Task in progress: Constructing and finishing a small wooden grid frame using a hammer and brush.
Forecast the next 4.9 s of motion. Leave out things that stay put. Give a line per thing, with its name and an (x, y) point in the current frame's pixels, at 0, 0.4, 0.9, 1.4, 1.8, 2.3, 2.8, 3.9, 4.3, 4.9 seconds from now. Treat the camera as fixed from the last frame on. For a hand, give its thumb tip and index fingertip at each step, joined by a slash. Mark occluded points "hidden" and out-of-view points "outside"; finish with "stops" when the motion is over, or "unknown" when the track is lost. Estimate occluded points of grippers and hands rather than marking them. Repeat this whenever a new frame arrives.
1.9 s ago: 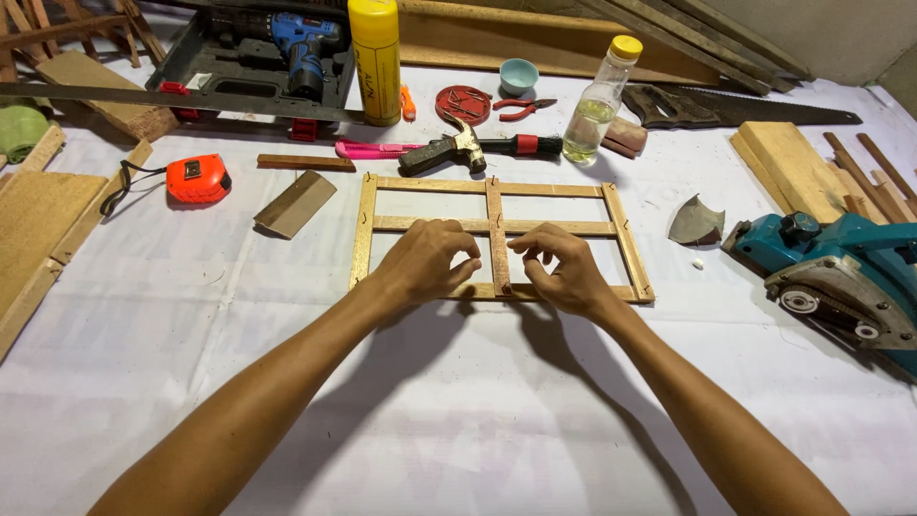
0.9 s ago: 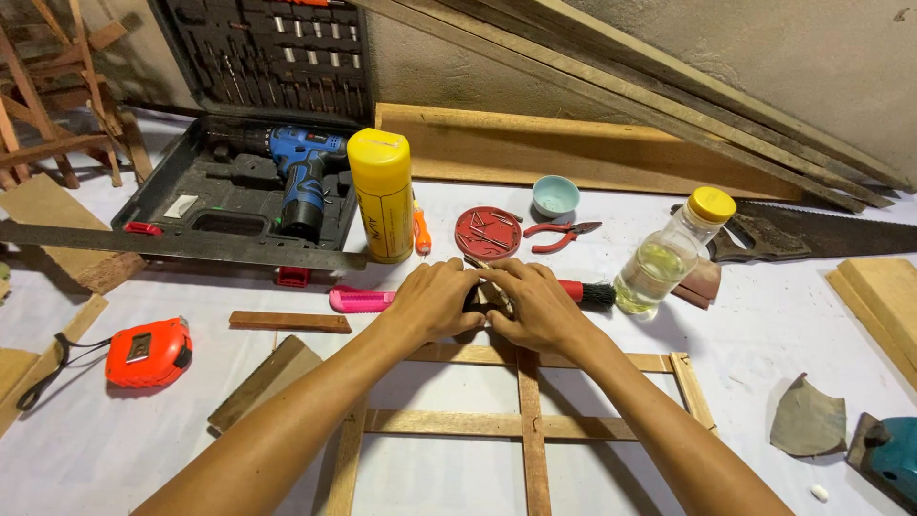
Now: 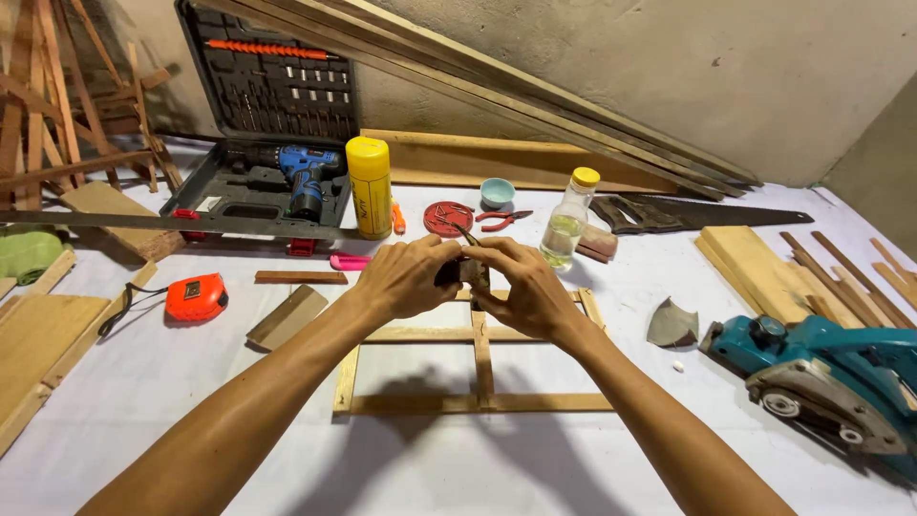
short claw hammer with black handle: (458, 268) (472, 291) (464, 382) (478, 384) (476, 371) (479, 389) (478, 398) (464, 399) (464, 388) (634, 409)
left hand: (455, 284)/(457, 255) (459, 303)/(452, 275) (452, 394)/(450, 367) (469, 397)/(455, 377) (474, 381)/(468, 363) (468, 396)/(465, 373) (466, 405)/(469, 374) (456, 408)/(445, 391) (454, 393)/(443, 369) (600, 411)/(599, 379)
right hand: (476, 295)/(465, 249) (519, 356)/(513, 282) (491, 392)/(484, 373) (489, 398)/(489, 386) (482, 399)/(482, 383) (484, 401)/(484, 380) (487, 404)/(485, 384) (487, 399)/(486, 392) (495, 388)/(491, 387) (626, 427)/(622, 373)

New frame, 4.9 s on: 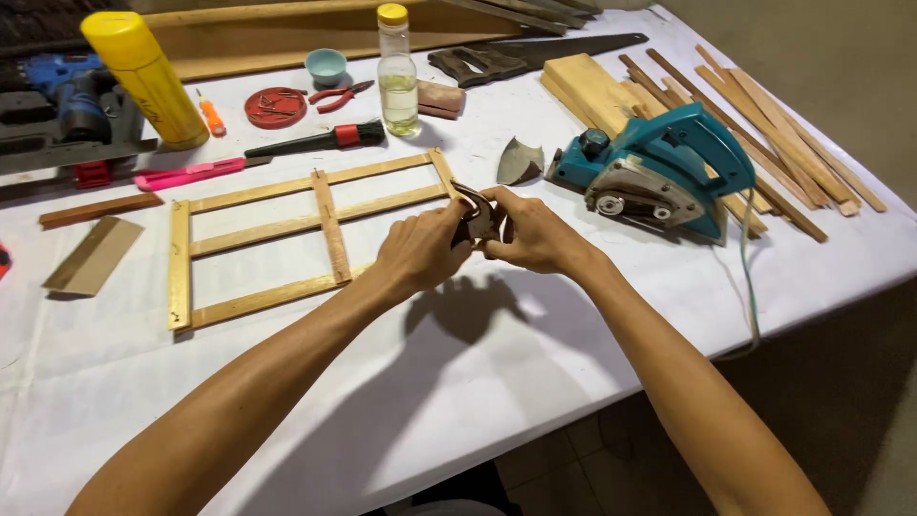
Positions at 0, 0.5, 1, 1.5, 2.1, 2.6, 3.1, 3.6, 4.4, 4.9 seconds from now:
short claw hammer with black handle: (473, 221) (594, 228) (594, 228) (571, 247) stops
left hand: (463, 243)/(459, 215) (574, 252)/(564, 233) (586, 254)/(566, 237) (478, 242)/(464, 220) (327, 221)/(330, 217) (335, 230)/(317, 231) (336, 229)/(319, 230) (329, 221)/(314, 221) (319, 217)/(311, 214) (318, 229)/(310, 214)
right hand: (484, 248)/(477, 203) (598, 255)/(600, 220) (597, 255)/(607, 227) (525, 233)/(518, 198) (381, 239)/(373, 204) (359, 220)/(365, 208) (356, 219)/(366, 209) (357, 214)/(367, 205) (355, 211)/(356, 195) (380, 228)/(364, 208)

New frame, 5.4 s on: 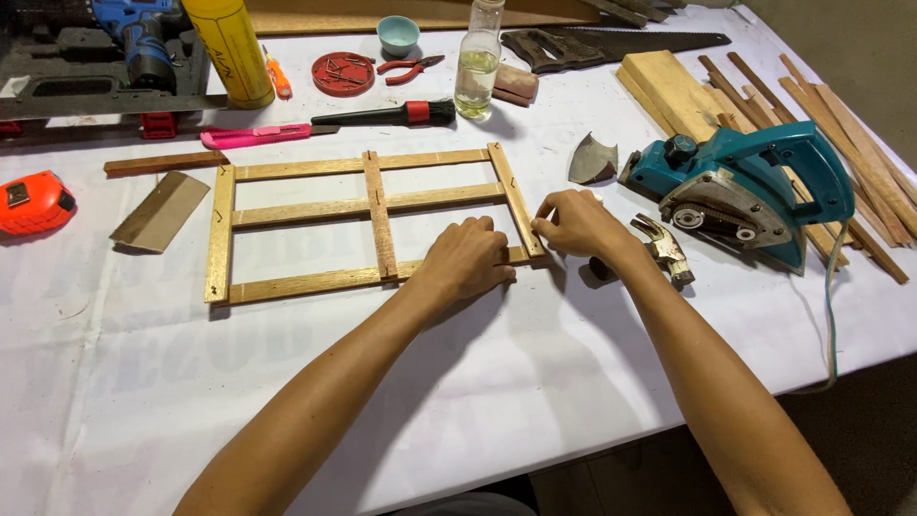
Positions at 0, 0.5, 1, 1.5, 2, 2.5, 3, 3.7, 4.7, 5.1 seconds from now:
left hand: (510, 274)/(492, 259) (509, 256)/(495, 247) (510, 255)/(497, 249) (510, 266)/(501, 254) (423, 241)/(409, 240) (357, 189)/(350, 172) (343, 171)/(340, 168) (344, 166)/(339, 165) (345, 170)/(342, 166) (356, 166)/(351, 168)
right hand: (536, 224)/(542, 224) (533, 218)/(539, 248) (525, 226)/(534, 250) (523, 233)/(538, 225) (447, 225)/(459, 207) (395, 183)/(396, 164) (390, 167)/(397, 164) (388, 177)/(380, 157) (384, 172)/(378, 159) (383, 175)/(380, 166)

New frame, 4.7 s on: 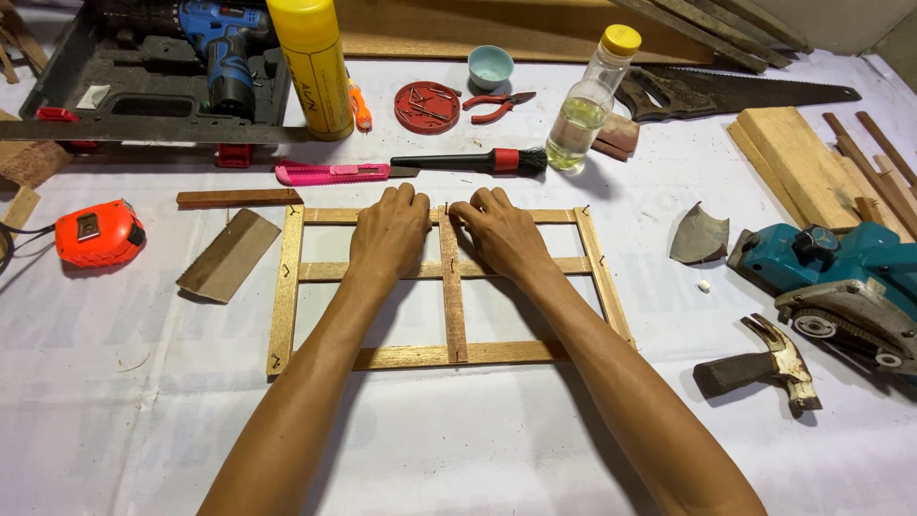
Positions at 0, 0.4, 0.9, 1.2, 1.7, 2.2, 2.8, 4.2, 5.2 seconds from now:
clear bottle of yellowish liquid: (586, 109) (586, 109) (586, 109) (586, 109) (586, 109) (591, 104) (596, 111) (649, 184) (662, 186)
yellow bottle cap: (620, 40) (620, 40) (620, 40) (620, 40) (620, 40) (620, 40) (621, 51) (666, 122) (633, 138)
left hand: (418, 219)/(415, 214) (430, 217)/(424, 217) (443, 246)/(430, 220) (464, 270)/(460, 238) (533, 195)/(526, 183) (591, 82)/(581, 57) (622, 78)/(620, 34) (663, 158)/(651, 124) (649, 140)/(601, 189)
right hand: (460, 226)/(455, 211) (458, 229)/(455, 218) (480, 254)/(473, 217) (531, 276)/(523, 233) (602, 165)/(605, 123) (593, 102)/(611, 84) (575, 124)/(593, 85) (621, 197)/(647, 154) (631, 194)/(656, 150)

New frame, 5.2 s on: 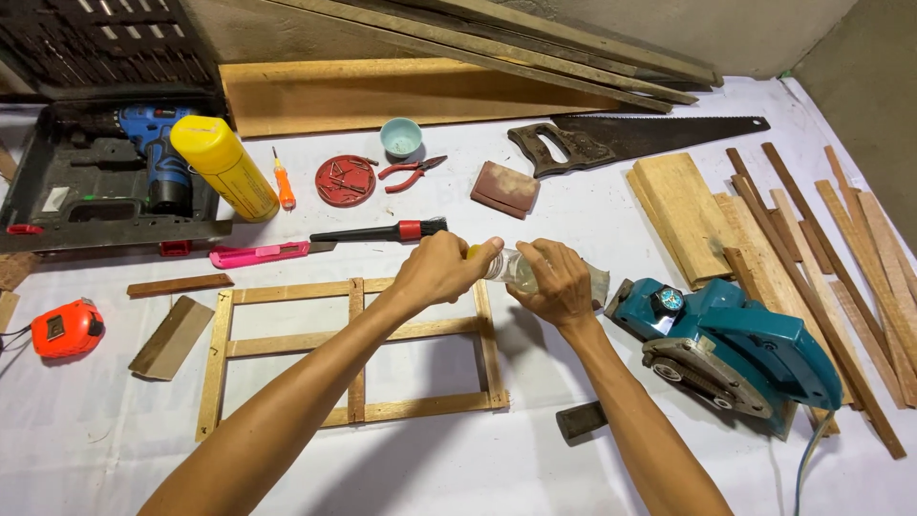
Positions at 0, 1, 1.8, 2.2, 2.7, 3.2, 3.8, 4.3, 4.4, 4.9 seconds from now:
clear bottle of yellowish liquid: (533, 272) (534, 250) (538, 230) (546, 227) (551, 225) (551, 225) (552, 226) (552, 227) (552, 226) (538, 213)
yellow bottle cap: (476, 255) (464, 250) (468, 236) (470, 242) (474, 242) (475, 245) (474, 246) (475, 246) (475, 246) (481, 233)
left hand: (498, 248)/(469, 286) (474, 263)/(470, 239) (475, 253)/(470, 222) (480, 256)/(473, 226) (483, 260)/(478, 226) (482, 263)/(478, 229) (482, 264)/(479, 230) (483, 264)/(479, 231) (483, 263)/(479, 231) (487, 249)/(482, 216)
right hand: (509, 278)/(521, 243) (514, 262)/(536, 234) (514, 242)/(517, 206) (517, 244)/(515, 209) (523, 245)/(515, 205) (525, 248)/(516, 207) (528, 246)/(517, 209) (524, 243)/(516, 209) (526, 244)/(516, 209) (518, 224)/(530, 197)

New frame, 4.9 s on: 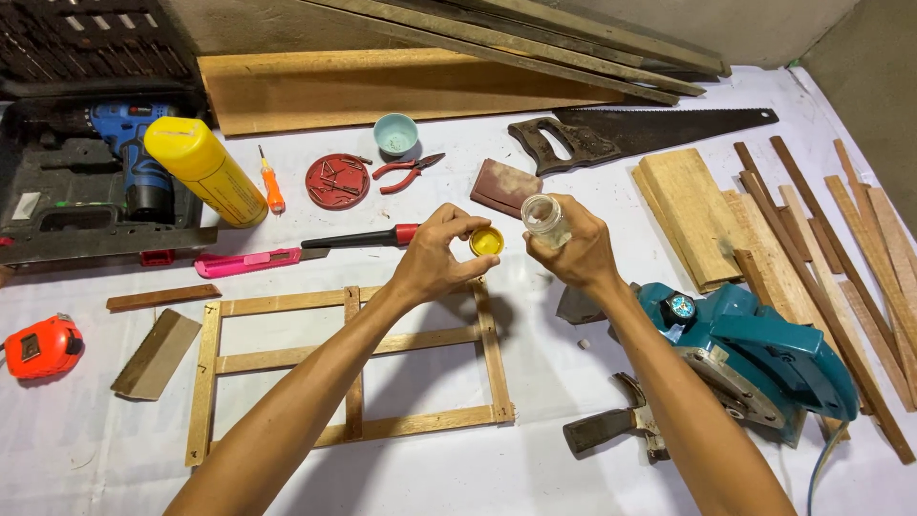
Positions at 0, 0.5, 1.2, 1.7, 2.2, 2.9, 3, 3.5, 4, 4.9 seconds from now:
clear bottle of yellowish liquid: (549, 226) (539, 211) (551, 217) (544, 207) stops
curled gray and brown sandpaper piece: (577, 305) (577, 305) (577, 305) (580, 289) (591, 279) (578, 233) (562, 228) (345, 258) (274, 297) (343, 322)
left hand: (494, 263)/(488, 226) (485, 260)/(479, 229) (489, 258)/(477, 230) (541, 294)/(530, 289) (581, 314)/(587, 292) (565, 238)/(561, 224) (540, 238)/(541, 220) (320, 311)/(295, 250) (242, 320)/(244, 306) (342, 324)/(321, 327)
right hand: (526, 234)/(539, 205) (515, 208)/(530, 189) (529, 229)/(545, 197) (605, 295)/(596, 272) (610, 304)/(609, 295) (610, 236)/(610, 240) (591, 227)/(588, 236) (369, 264)/(362, 253) (267, 336)/(270, 331) (333, 384)/(342, 306)

